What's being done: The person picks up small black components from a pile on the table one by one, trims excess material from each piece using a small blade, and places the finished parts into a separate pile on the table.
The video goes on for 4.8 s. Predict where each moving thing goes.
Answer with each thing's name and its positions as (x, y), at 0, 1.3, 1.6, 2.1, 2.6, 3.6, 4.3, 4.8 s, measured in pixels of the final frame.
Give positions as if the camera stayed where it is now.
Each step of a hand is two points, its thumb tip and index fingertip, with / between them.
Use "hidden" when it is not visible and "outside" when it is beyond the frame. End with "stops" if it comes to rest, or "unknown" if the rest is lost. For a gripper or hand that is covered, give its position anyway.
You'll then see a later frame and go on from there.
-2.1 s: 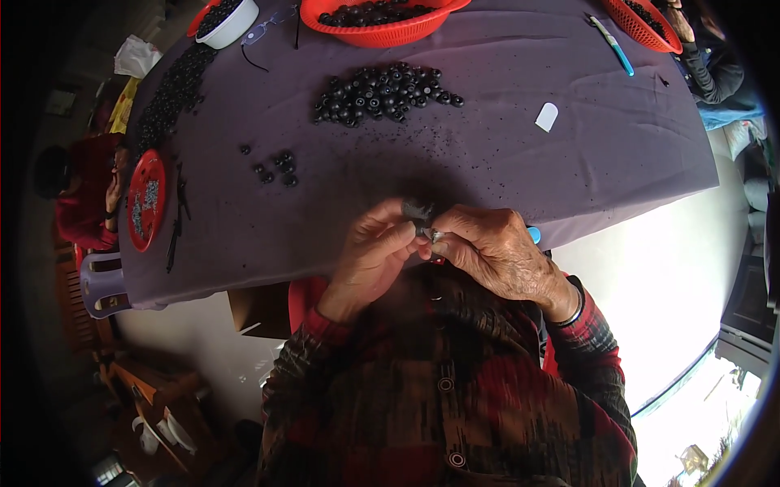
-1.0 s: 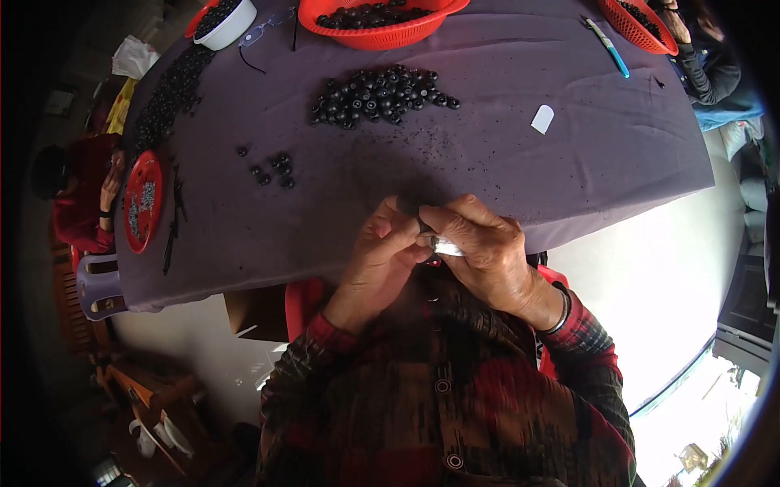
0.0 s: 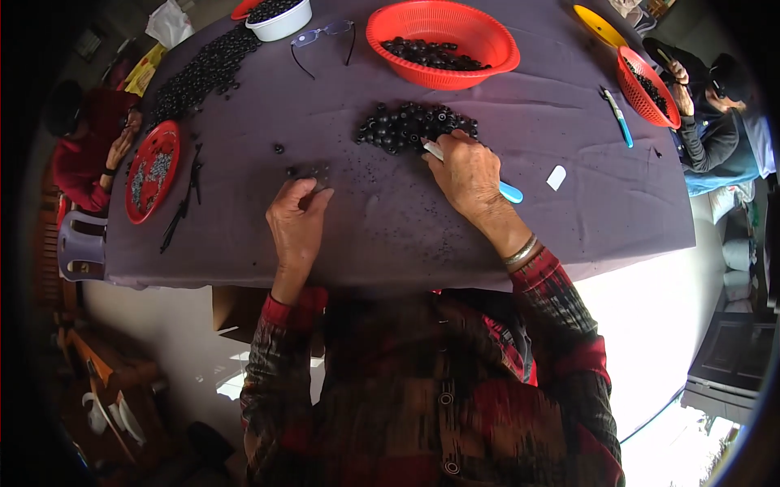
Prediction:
small knife with blue and white handle: (435, 150) (488, 254) (487, 249) (471, 251) (454, 254) stops
small round black component: hidden (450, 256) (449, 256) (440, 243) stops
left hand: (329, 189)/(314, 180) (439, 251)/(449, 242) (438, 254)/(448, 243) (430, 246)/(435, 235) (422, 237)/(432, 230) (423, 242)/(435, 234) stops
right hand: (430, 159)/(444, 155) (445, 268)/(451, 252) (449, 265)/(451, 254) (469, 248)/(471, 241) (456, 263)/(451, 249) (456, 266)/(456, 258) stops

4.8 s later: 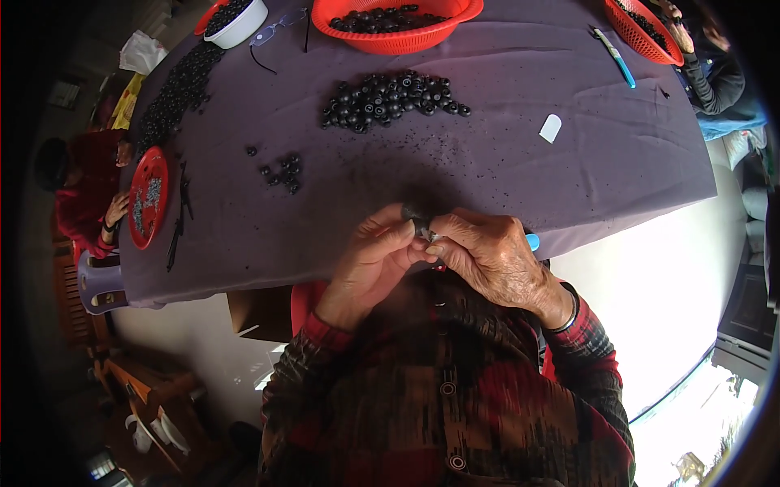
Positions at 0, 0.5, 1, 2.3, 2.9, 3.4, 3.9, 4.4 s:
small knife with blue and white handle: (435, 237) (436, 215) (462, 204) (404, 155) (456, 207) (458, 232) (444, 220) (425, 229)
small round black component: hidden hidden hidden (387, 160) (413, 219) (413, 221) (388, 202) (408, 218)
left hand: (404, 224)/(416, 215) (414, 217)/(423, 210) (409, 216)/(418, 202) (350, 182)/(351, 168) (400, 219)/(411, 204) (405, 223)/(408, 211) (376, 205)/(382, 195) (391, 214)/(403, 205)
right hand: (438, 244)/(437, 235) (434, 224)/(438, 223) (431, 221)/(434, 214) (405, 161)/(396, 142) (416, 234)/(411, 208) (426, 233)/(414, 216) (433, 227)/(433, 199) (429, 240)/(423, 222)

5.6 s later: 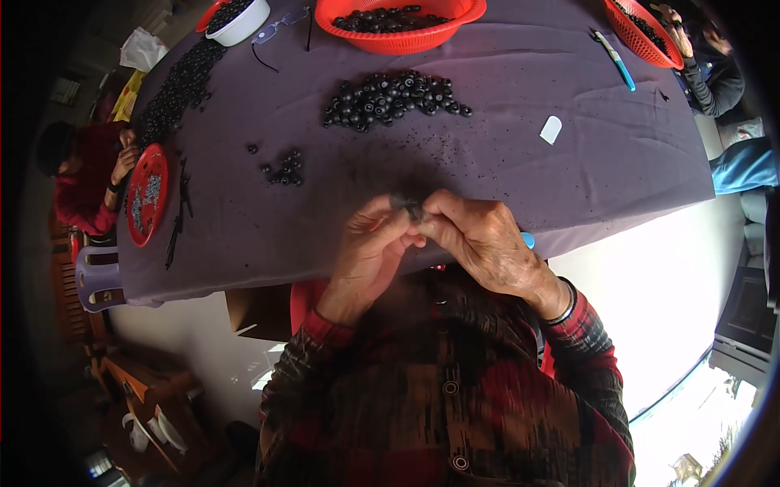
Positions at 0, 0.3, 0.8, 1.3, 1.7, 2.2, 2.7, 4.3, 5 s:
small knife with blue and white handle: (425, 217) (437, 210) (457, 199) (482, 145) (475, 97) (439, 218) (454, 210) (423, 228) (426, 229)
small round black component: (466, 111) (466, 111) (466, 111) (466, 111) (446, 154) (417, 220) (420, 218) (408, 220) (412, 223)
left hand: (403, 216)/(410, 206) (407, 216)/(412, 207) (413, 219)/(422, 192) (350, 203)/(344, 191) (300, 179)/(288, 169) (406, 216)/(412, 206) (405, 218)/(420, 201) (395, 217)/(397, 208) (398, 219)/(401, 208)
right hand: (426, 225)/(432, 222) (436, 210)/(441, 205) (423, 215)/(426, 222) (467, 158)/(474, 156) (469, 115)/(477, 101) (418, 230)/(411, 207) (420, 233)/(418, 213) (429, 240)/(427, 232) (432, 239)/(432, 232)

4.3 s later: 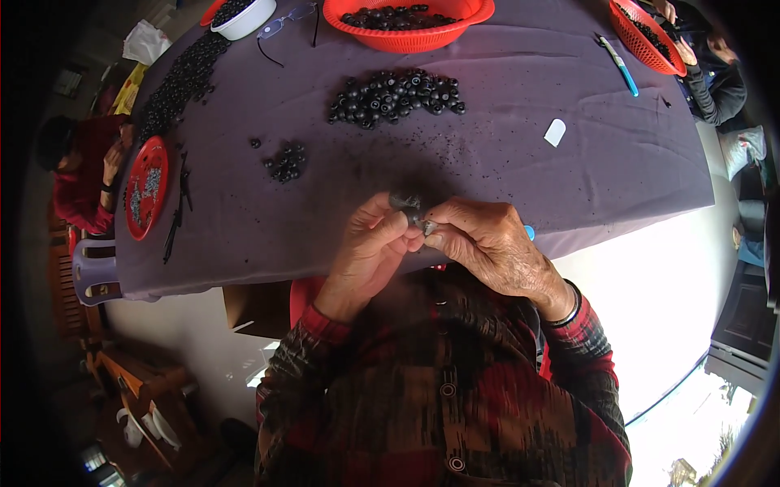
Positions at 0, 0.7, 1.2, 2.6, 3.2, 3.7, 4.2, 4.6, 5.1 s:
small knife with blue and white handle: (429, 226) (432, 227) (452, 193) (462, 92) (448, 216) (464, 213) (459, 193) (448, 189) (431, 222)
small round black component: (413, 218) (417, 221) (426, 215) (289, 175) hidden hidden hidden hidden hidden
small round black component: (459, 107) (459, 107) (459, 107) hidden (424, 215) (427, 224) (422, 215) (414, 210) (416, 213)
left hand: (399, 215)/(402, 206) (403, 217)/(406, 206) (415, 216)/(419, 206) (300, 180)/(291, 171) (416, 210)/(425, 203) (414, 219)/(422, 209) (416, 213)/(421, 210) (401, 208)/(403, 206) (397, 207)/(405, 202)
right hand: (434, 238)/(433, 231) (437, 237)/(438, 230) (454, 208)/(456, 206) (456, 107)/(470, 98) (423, 225)/(420, 200) (432, 235)/(434, 213) (425, 219)/(429, 214) (447, 199)/(457, 207) (435, 235)/(436, 226)

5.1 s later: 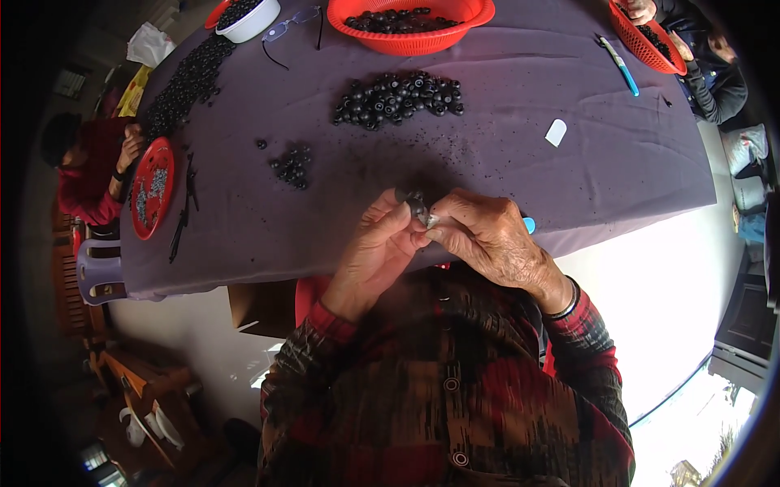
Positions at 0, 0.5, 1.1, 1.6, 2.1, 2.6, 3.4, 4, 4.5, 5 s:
small knife with blue and white handle: (434, 220) (436, 221) (437, 218) (436, 180) (455, 189) (481, 175) (461, 120) (469, 196) (461, 193) (460, 183)
small round black component: hidden hidden hidden hidden hidden hidden (438, 136) (424, 210) stops
left hand: (401, 207)/(409, 201) (407, 210)/(412, 204) (408, 207)/(412, 204) (413, 205)/(415, 205) (421, 209)/(426, 195) (383, 194)/(382, 180) (359, 186)/(357, 172) (408, 206)/(423, 189) stops
right hand: (438, 233)/(439, 225) (443, 229)/(445, 222) (440, 224)/(442, 222) (438, 194)/(444, 192) (421, 210)/(426, 218) (457, 184)/(458, 193) (446, 143)/(449, 130) (424, 221)/(422, 208) (422, 216)/(419, 205) (430, 197)/(425, 200)

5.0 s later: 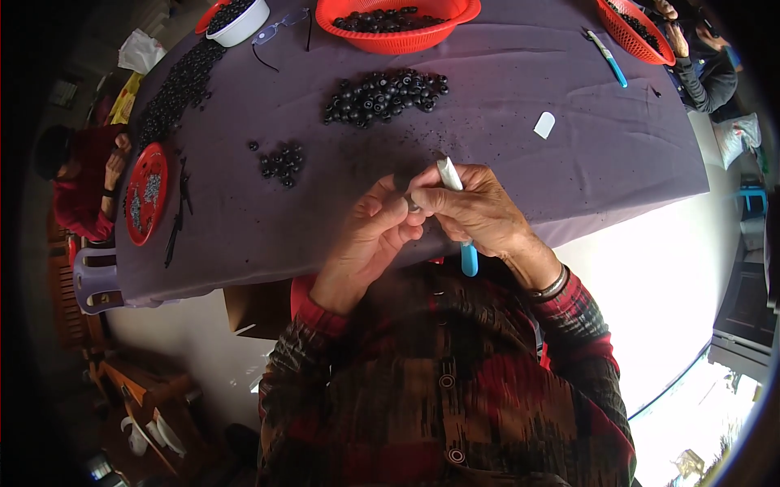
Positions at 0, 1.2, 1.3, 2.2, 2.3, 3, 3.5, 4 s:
small knife with blue and white handle: (450, 177) (423, 209) (424, 208) (470, 182) (457, 188) (454, 174) (481, 118) (431, 103)
small round black component: (412, 202) (408, 202) (410, 202) (416, 199) (419, 201) (423, 203) (292, 180) hidden
left hand: (403, 198)/(412, 182) (389, 198)/(400, 192) (390, 197)/(401, 193) (405, 196)/(410, 181) (409, 197)/(412, 180) (412, 197)/(418, 177) (308, 181)/(300, 173) (334, 173)/(327, 164)
right hand: (421, 191)/(415, 195) (426, 217)/(421, 206) (426, 217)/(421, 205) (440, 197)/(437, 190) (429, 207)/(426, 199) (429, 184)/(422, 191) (466, 133)/(472, 128) (430, 116)/(440, 108)

